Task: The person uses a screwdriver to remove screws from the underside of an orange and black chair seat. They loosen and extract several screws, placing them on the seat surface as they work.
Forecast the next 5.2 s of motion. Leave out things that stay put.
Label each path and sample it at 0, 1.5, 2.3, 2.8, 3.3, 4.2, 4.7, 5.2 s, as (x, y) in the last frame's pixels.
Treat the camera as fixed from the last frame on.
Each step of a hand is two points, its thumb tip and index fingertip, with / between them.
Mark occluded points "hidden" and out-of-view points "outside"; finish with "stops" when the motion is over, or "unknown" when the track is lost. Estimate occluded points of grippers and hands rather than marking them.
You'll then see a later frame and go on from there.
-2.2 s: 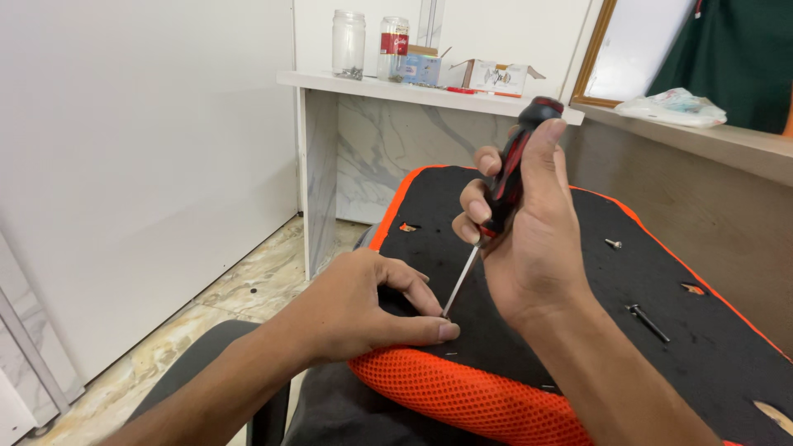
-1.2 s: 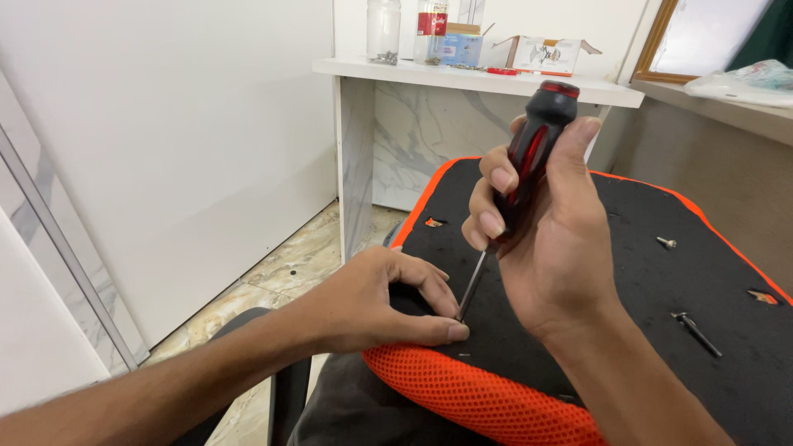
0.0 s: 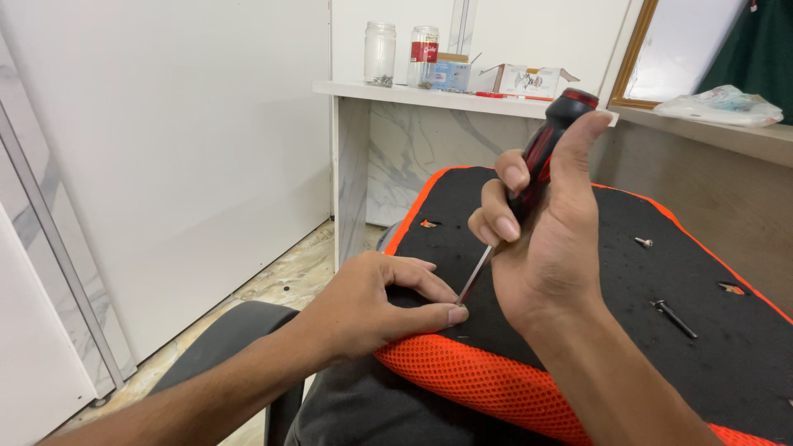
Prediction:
black and red screwdriver: (523, 202) (532, 199) (534, 199) (539, 202) stops
left hand: (455, 320)/(453, 312) (425, 285)/(446, 271) (419, 289)/(450, 281) (423, 287)/(440, 264) (435, 298)/(443, 269) stops
right hand: (618, 104)/(536, 152) (615, 144)/(535, 167) (614, 143)/(529, 160) (623, 148)/(544, 155) (618, 138)/(540, 152) (626, 147)/(549, 156) (628, 147)/(549, 160) (633, 147)/(548, 158)

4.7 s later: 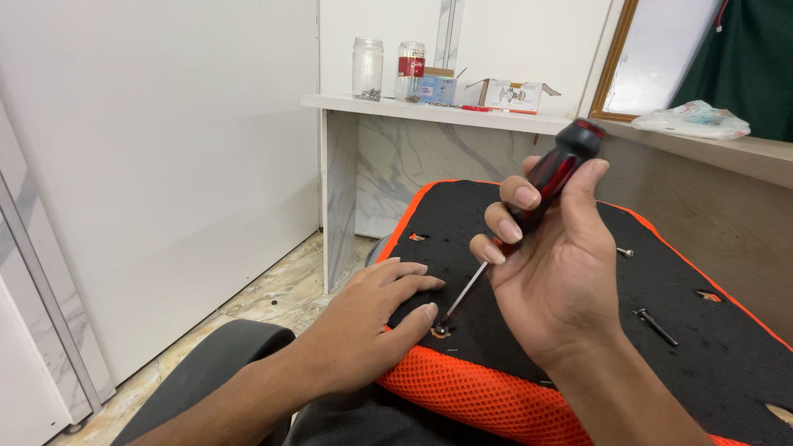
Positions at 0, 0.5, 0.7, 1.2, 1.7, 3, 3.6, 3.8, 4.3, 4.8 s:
right hand: (609, 164)/(533, 176) (614, 164)/(533, 174) (611, 165)/(534, 175) (609, 163)/(537, 174) (601, 163)/(532, 178) (604, 160)/(534, 175) (621, 172)/(546, 176) (624, 168)/(546, 179) stops

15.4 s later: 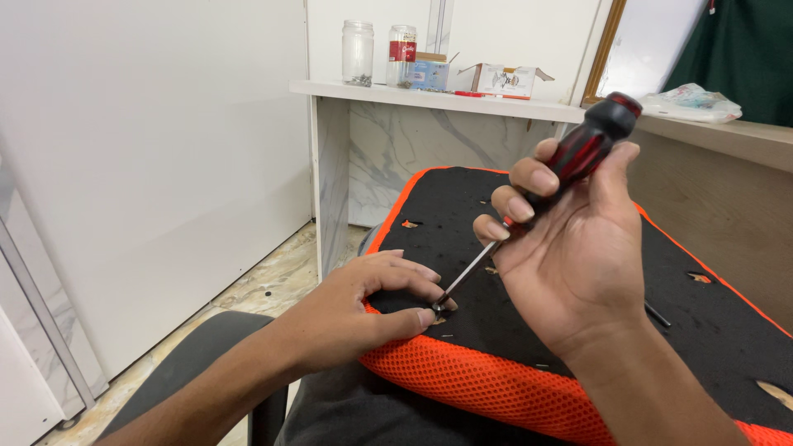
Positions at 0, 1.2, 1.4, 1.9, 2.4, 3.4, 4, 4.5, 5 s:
left hand: (427, 322)/(439, 308) (425, 324)/(440, 312) (425, 323)/(440, 311) (426, 323)/(440, 312) (426, 323)/(439, 311) (433, 314)/(442, 315) (432, 315)/(442, 313) (433, 317)/(441, 314) (433, 340)/(439, 317)
right hand: (642, 135)/(551, 156) (644, 139)/(557, 160) (644, 133)/(554, 152) (653, 137)/(559, 157) (661, 136)/(565, 149) (657, 139)/(560, 154) (667, 149)/(566, 165) (654, 132)/(563, 149) (660, 139)/(568, 155)

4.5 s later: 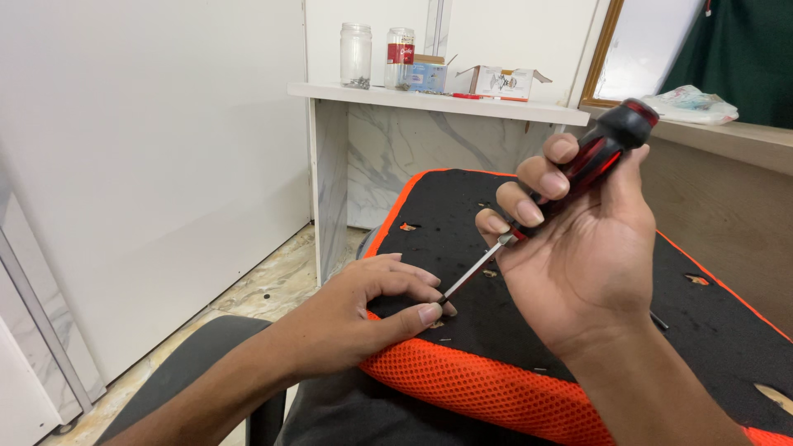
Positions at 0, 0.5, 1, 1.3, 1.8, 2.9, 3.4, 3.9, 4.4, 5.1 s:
left hand: (433, 319)/(441, 316) (433, 342)/(439, 319) (435, 342)/(427, 321) (436, 342)/(421, 320) (438, 339)/(424, 307) (436, 341)/(436, 319) (436, 326)/(436, 310) (436, 318)/(438, 304) (437, 318)/(450, 309) (437, 324)/(440, 306)

